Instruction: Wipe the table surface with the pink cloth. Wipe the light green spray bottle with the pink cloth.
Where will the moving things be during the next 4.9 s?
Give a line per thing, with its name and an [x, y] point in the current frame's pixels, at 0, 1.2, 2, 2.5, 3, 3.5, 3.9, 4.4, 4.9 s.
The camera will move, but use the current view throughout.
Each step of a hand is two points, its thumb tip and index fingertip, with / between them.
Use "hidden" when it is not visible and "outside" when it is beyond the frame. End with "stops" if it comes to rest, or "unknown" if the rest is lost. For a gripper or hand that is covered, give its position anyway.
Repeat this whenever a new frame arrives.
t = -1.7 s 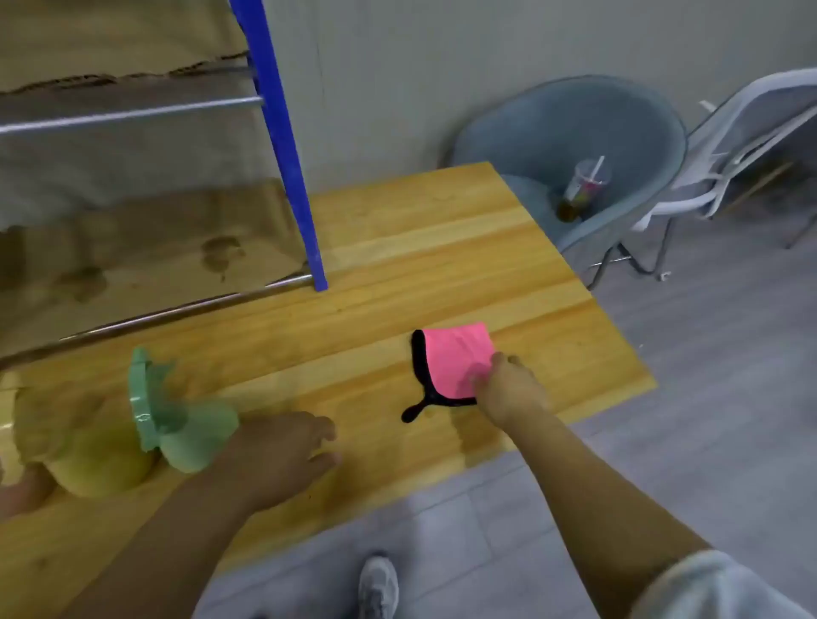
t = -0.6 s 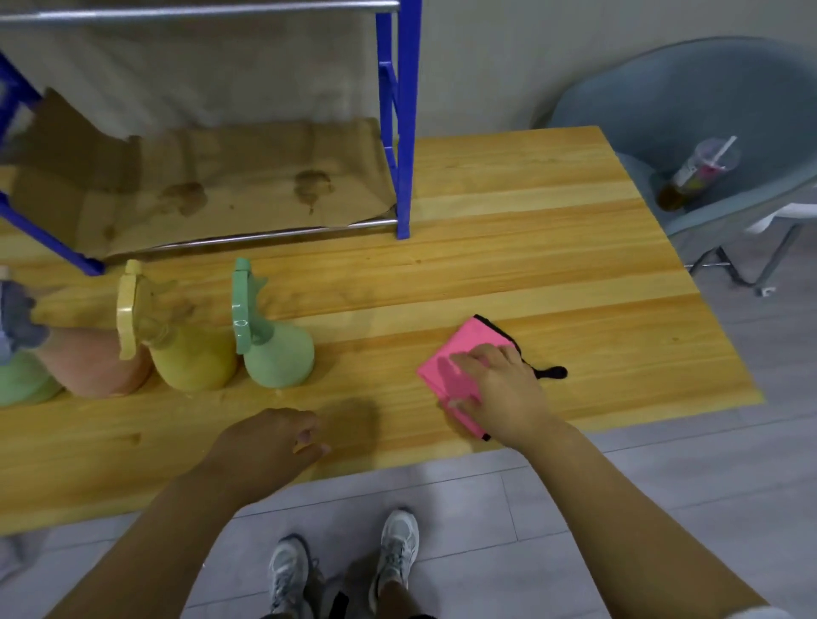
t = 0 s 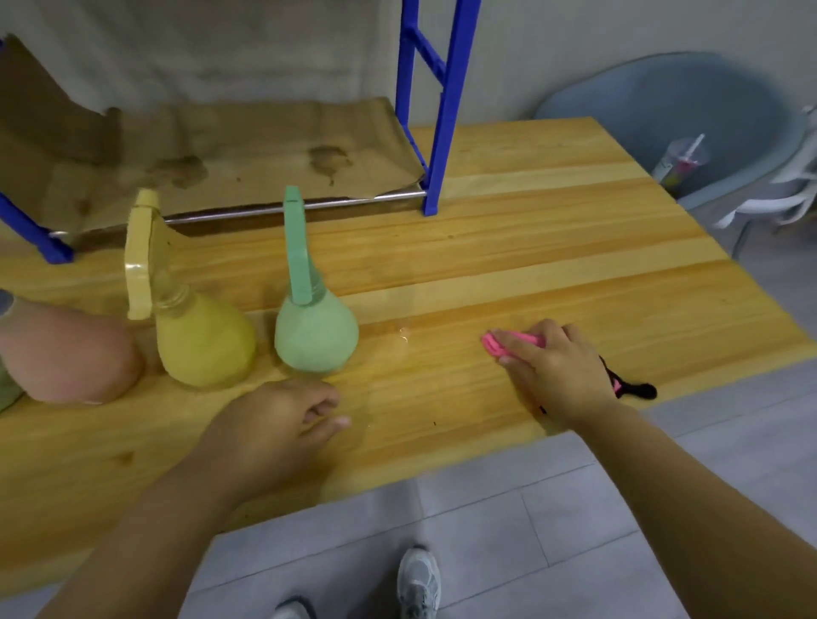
pink cloth with black trim: [521, 342] [444, 370] [428, 327] [387, 231] [404, 238] [372, 275] [382, 271] [381, 279] [403, 269]
light green spray bottle: [311, 304] [311, 304] [338, 313] [348, 298] [342, 289] [335, 290] [339, 287] stops
left hand: [348, 418]/[341, 405] [301, 394]/[271, 330] [349, 314]/[334, 266] [349, 292]/[344, 253] [341, 287]/[338, 232] [326, 250]/[331, 218] [316, 244]/[327, 211] stops
right hand: [501, 357]/[495, 345] [431, 376]/[434, 336] [420, 312]/[410, 267] [369, 227]/[345, 190] [392, 208]/[389, 163] [354, 249]/[354, 211] [363, 249]/[365, 218] [365, 257]/[366, 228] [384, 248]/[387, 222]

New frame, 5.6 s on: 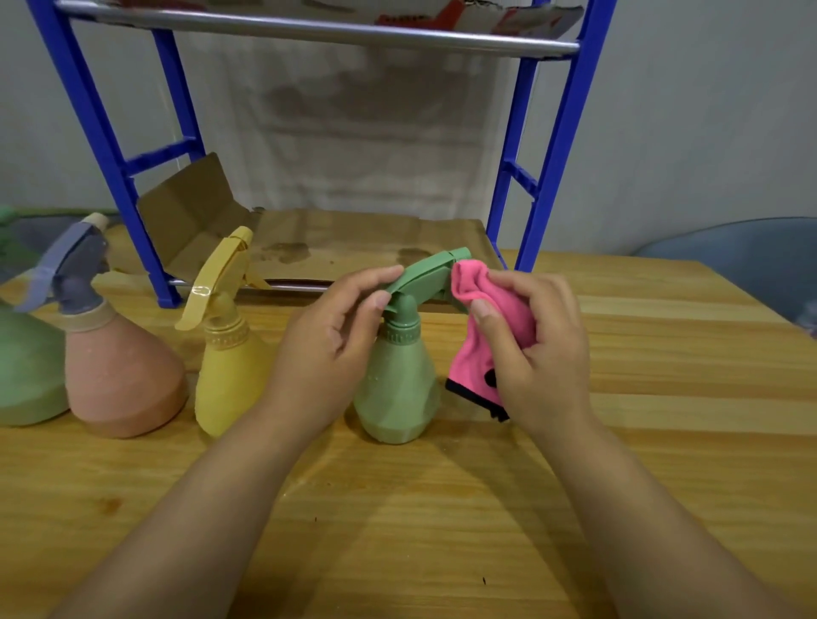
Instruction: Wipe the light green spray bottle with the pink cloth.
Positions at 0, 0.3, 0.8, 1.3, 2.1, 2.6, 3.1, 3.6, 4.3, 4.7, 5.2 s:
pink cloth with black trim: [485, 336] [493, 366] [512, 384] [532, 371] [493, 364] [394, 364] [436, 344] [463, 360] [472, 386] [467, 362] [473, 339]
light green spray bottle: [401, 357] [398, 357] [401, 355] [408, 352] [417, 349] [402, 323] [409, 346] [416, 349] [416, 348] [424, 325] [442, 320]
left hand: [383, 291]/[404, 262] [379, 287]/[409, 260] [378, 284]/[402, 258] [397, 281]/[442, 251] [390, 275]/[401, 244] [381, 268]/[400, 247] [380, 269]/[402, 249] [393, 274]/[409, 249] [435, 389]/[409, 319] [455, 360]/[419, 304] [458, 365]/[442, 294]
right hand: [479, 299]/[484, 272] [475, 320]/[472, 297] [488, 340]/[481, 315] [516, 323]/[509, 293] [478, 322]/[480, 287] [376, 344]/[381, 343] [430, 302]/[436, 283] [457, 319]/[462, 296] [467, 353]/[464, 317] [471, 338]/[465, 306] [483, 303]/[472, 265]

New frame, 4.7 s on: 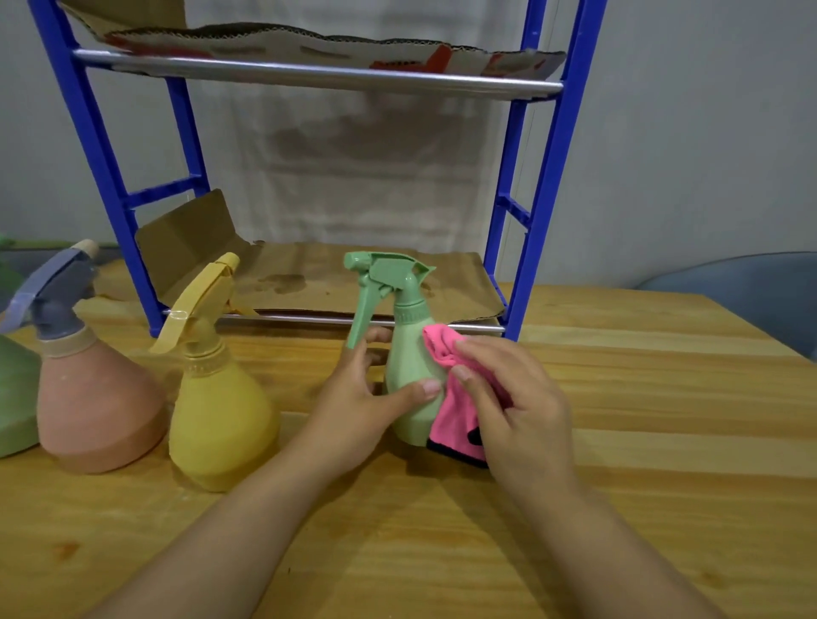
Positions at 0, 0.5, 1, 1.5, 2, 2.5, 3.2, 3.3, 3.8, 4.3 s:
pink cloth with black trim: [457, 393] [464, 368] [463, 373] [462, 367] [472, 376] [464, 391] [463, 380] [452, 378] [497, 370] [499, 385]
light green spray bottle: [412, 354] [429, 347] [423, 344] [424, 328] [431, 349] [435, 354] [442, 342] [433, 336] [463, 340] [459, 342]
left hand: [444, 390]/[408, 331] [445, 395]/[431, 321] [438, 380]/[411, 322] [420, 393]/[407, 315] [418, 404]/[406, 332] [416, 407]/[418, 337] [415, 370]/[415, 313] [406, 360]/[422, 327] [436, 378]/[437, 321] [436, 391]/[439, 325]
right hand: [461, 367]/[455, 334] [473, 330]/[462, 291] [472, 337]/[460, 293] [472, 339]/[462, 291] [482, 346]/[463, 299] [482, 352]/[487, 296] [482, 352]/[485, 295] [449, 376]/[466, 299] [503, 335]/[490, 287] [493, 344]/[473, 294]

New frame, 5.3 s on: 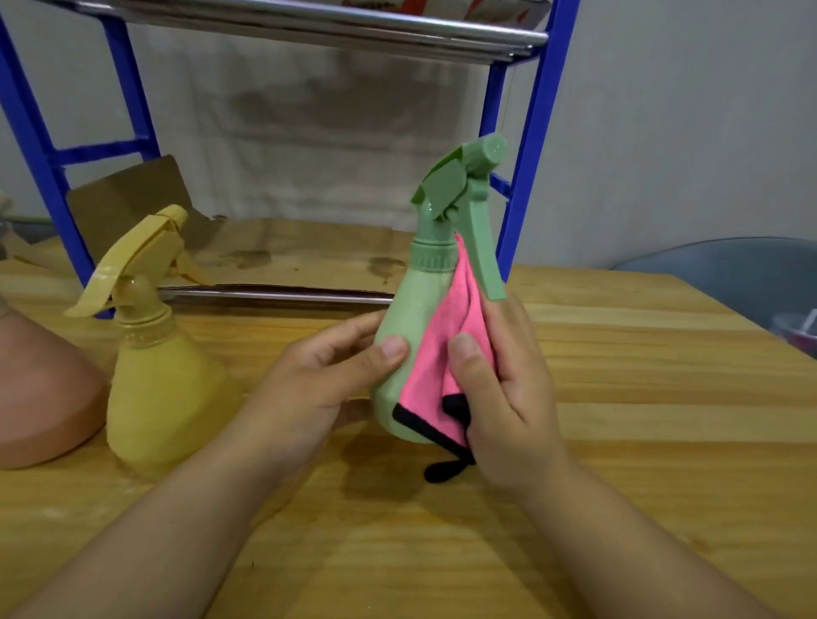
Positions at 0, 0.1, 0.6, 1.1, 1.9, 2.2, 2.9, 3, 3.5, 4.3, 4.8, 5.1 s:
pink cloth with black trim: [446, 354] [445, 362] [464, 343] [444, 345] [434, 351] [441, 353] [464, 348] [452, 351] [467, 353] [525, 393] [539, 392] [525, 397]
light green spray bottle: [428, 304] [419, 301] [420, 302] [407, 303] [414, 304] [404, 310] [379, 308] [382, 307] [406, 320] [431, 325] [466, 297] [445, 270]
left hand: [401, 351]/[423, 317] [395, 342]/[413, 320] [383, 345]/[406, 324] [376, 338]/[395, 324] [416, 360]/[424, 316] [402, 373]/[405, 319] [369, 354]/[370, 296] [367, 326]/[375, 304] [394, 382]/[397, 308] [435, 367]/[412, 308] [463, 336]/[439, 296] [449, 352]/[438, 315]
right hand: [452, 321]/[444, 280] [454, 322]/[451, 262] [463, 311]/[450, 249] [447, 322]/[455, 246] [439, 324]/[458, 243] [459, 310]/[442, 259] [445, 337]/[430, 287] [436, 333]/[427, 281] [449, 320]/[414, 311] [501, 368]/[488, 331] [506, 349]/[508, 333] [503, 358]/[488, 349]

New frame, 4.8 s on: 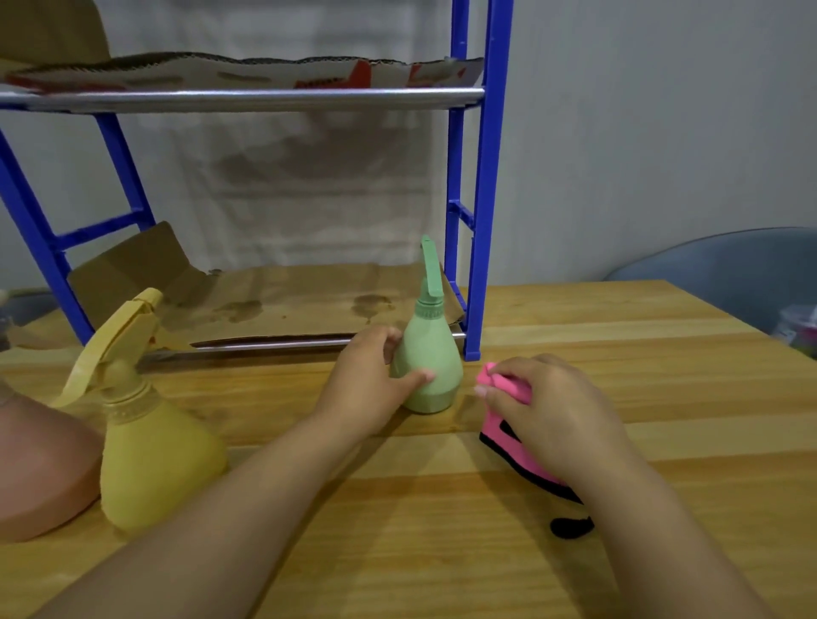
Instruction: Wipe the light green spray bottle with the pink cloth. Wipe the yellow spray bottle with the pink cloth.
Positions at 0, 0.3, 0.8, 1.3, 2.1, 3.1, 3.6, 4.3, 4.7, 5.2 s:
pink cloth with black trim: [511, 424] [496, 430] [379, 458] [344, 441] [337, 394] [384, 375] [317, 405] [327, 415] [379, 407] [396, 427]
light green spray bottle: [429, 340] [396, 324] stops
yellow spray bottle: [148, 428] [148, 428] [148, 428] [153, 436] [294, 390] [290, 417] [290, 423] [286, 427] [292, 425] [284, 431]
left hand: [436, 373]/[413, 335] [417, 393]/[407, 357] [209, 486]/[185, 485] [158, 397]/[127, 368] [318, 385]/[316, 345] [310, 402]/[310, 356] [286, 405]/[299, 368] [280, 409]/[288, 368] [290, 402]/[287, 368] [279, 401]/[281, 369]
right hand: [474, 384]/[479, 366] [472, 394]/[459, 386] [347, 453]/[326, 396] [303, 414]/[313, 360] [340, 368]/[337, 310] [376, 335]/[377, 291] [291, 383]/[289, 354] [314, 382]/[313, 353] [369, 362]/[369, 336] [380, 381]/[379, 352]

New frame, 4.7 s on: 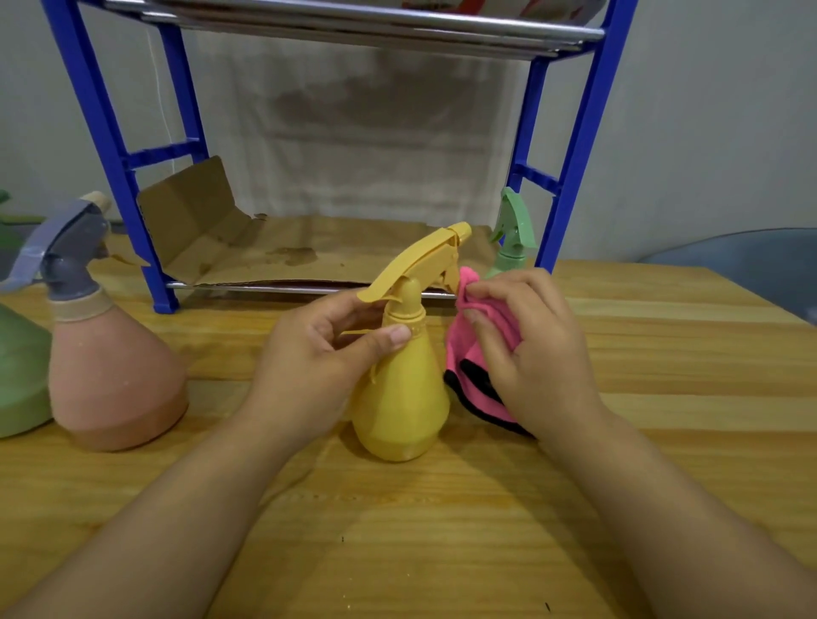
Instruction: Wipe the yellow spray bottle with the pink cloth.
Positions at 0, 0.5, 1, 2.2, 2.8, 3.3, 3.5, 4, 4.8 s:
pink cloth with black trim: [479, 351] [496, 372] [505, 362] [464, 344] [493, 348] [483, 378] [465, 405] [475, 375] [444, 315]
yellow spray bottle: [403, 357] [397, 363] [398, 356] [419, 353] [433, 353] [418, 346] [400, 335] [390, 325] [399, 297]
left hand: [411, 332]/[414, 297] [408, 328]/[405, 298] [406, 341]/[400, 317] [435, 369]/[421, 302] [443, 369]/[434, 308] [424, 357]/[414, 303] [407, 346]/[393, 293] [411, 356]/[380, 295] [408, 341]/[404, 273]
right hand: [472, 305]/[472, 279] [482, 325]/[481, 296] [501, 317]/[505, 288] [441, 326]/[444, 280] [467, 320]/[474, 275] [450, 346]/[453, 313] [431, 386]/[423, 350] [469, 338]/[477, 299] [433, 314]/[438, 245]

